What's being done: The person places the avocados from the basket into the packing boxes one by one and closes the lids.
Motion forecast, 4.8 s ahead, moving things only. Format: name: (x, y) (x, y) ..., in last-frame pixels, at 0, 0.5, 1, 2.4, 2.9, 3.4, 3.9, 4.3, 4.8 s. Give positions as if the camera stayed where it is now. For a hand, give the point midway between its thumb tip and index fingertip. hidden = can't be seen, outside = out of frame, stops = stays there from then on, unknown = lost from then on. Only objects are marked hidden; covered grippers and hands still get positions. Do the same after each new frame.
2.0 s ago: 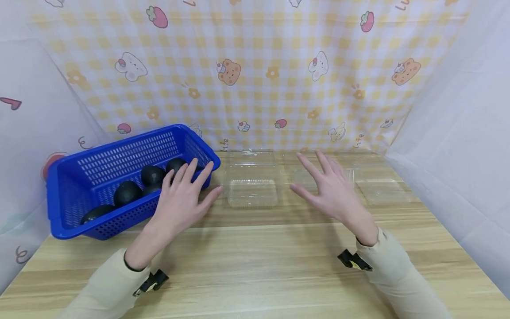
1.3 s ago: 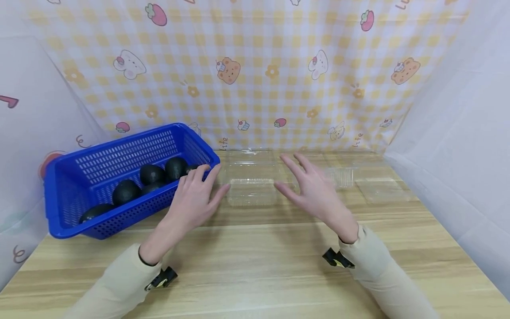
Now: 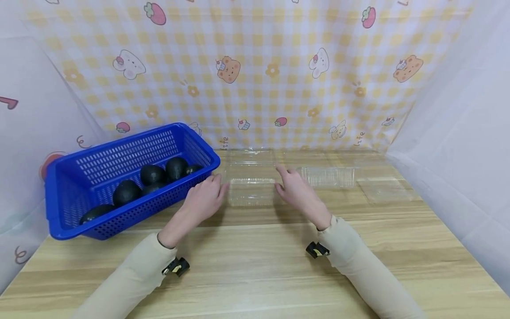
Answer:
clear plastic clamshell box: (252, 178) (252, 178) (251, 180) (256, 196) (256, 202) (256, 205) stops
left hand: (220, 188) (218, 190) (219, 193) (222, 206) (222, 215) (222, 216) (217, 203) (199, 174) (182, 160)
right hand: (274, 175) (279, 185) (278, 188) (285, 199) (286, 206) stops

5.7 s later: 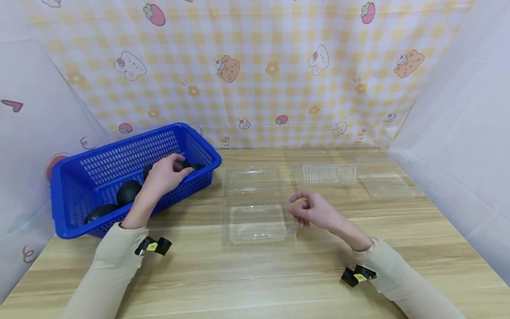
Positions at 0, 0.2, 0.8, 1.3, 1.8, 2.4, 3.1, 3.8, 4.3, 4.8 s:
dark green avocado: (197, 167) (197, 167) (193, 166) (193, 166) (192, 165) (190, 162) (191, 159) (200, 157) (215, 162) (231, 173)
left hand: (183, 164) (186, 165) (191, 166) (192, 165) (190, 164) (189, 158) (187, 152) (198, 151) (211, 157) (227, 169)

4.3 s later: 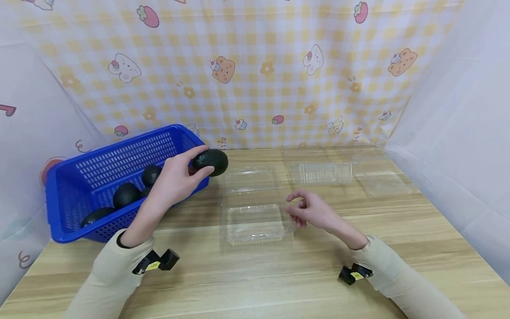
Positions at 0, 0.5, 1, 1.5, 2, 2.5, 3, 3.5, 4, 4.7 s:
dark green avocado: (210, 163) (227, 173) (243, 189) (249, 198) (255, 207) (259, 209) (264, 214) (268, 217) stops
left hand: (207, 158) (223, 169) (242, 187) (249, 196) (256, 206) (259, 205) (260, 211) (262, 218) stops

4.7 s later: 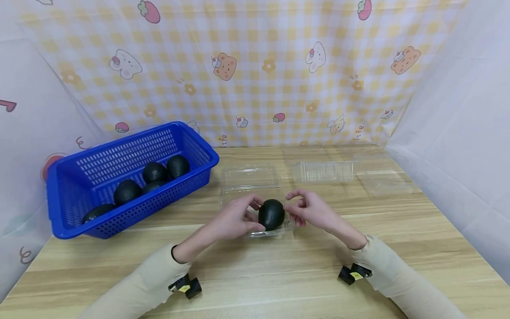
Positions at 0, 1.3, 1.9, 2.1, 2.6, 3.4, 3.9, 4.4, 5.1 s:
left hand: (262, 219) (258, 209) (252, 198) (247, 195) (238, 187) (219, 180) (204, 175) (188, 172) (170, 167)

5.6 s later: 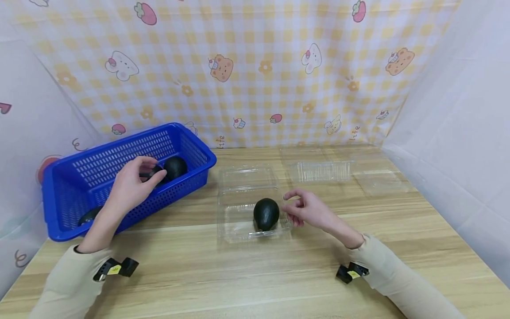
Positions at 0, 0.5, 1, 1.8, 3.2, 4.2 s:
dark green avocado: (151, 187) (151, 187) (151, 187) (152, 185) (151, 182) (154, 170)
left hand: (155, 166) (151, 170) (150, 178) (151, 185) (149, 184) (150, 165)

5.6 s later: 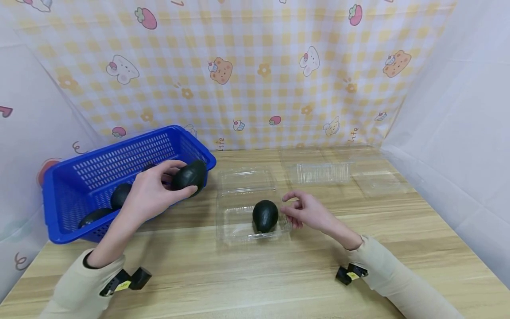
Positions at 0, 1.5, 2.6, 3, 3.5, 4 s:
dark green avocado: (189, 177) (229, 206) (241, 212) (241, 216) (240, 217) (241, 220)
left hand: (187, 178) (229, 206) (242, 211) (242, 218) stops

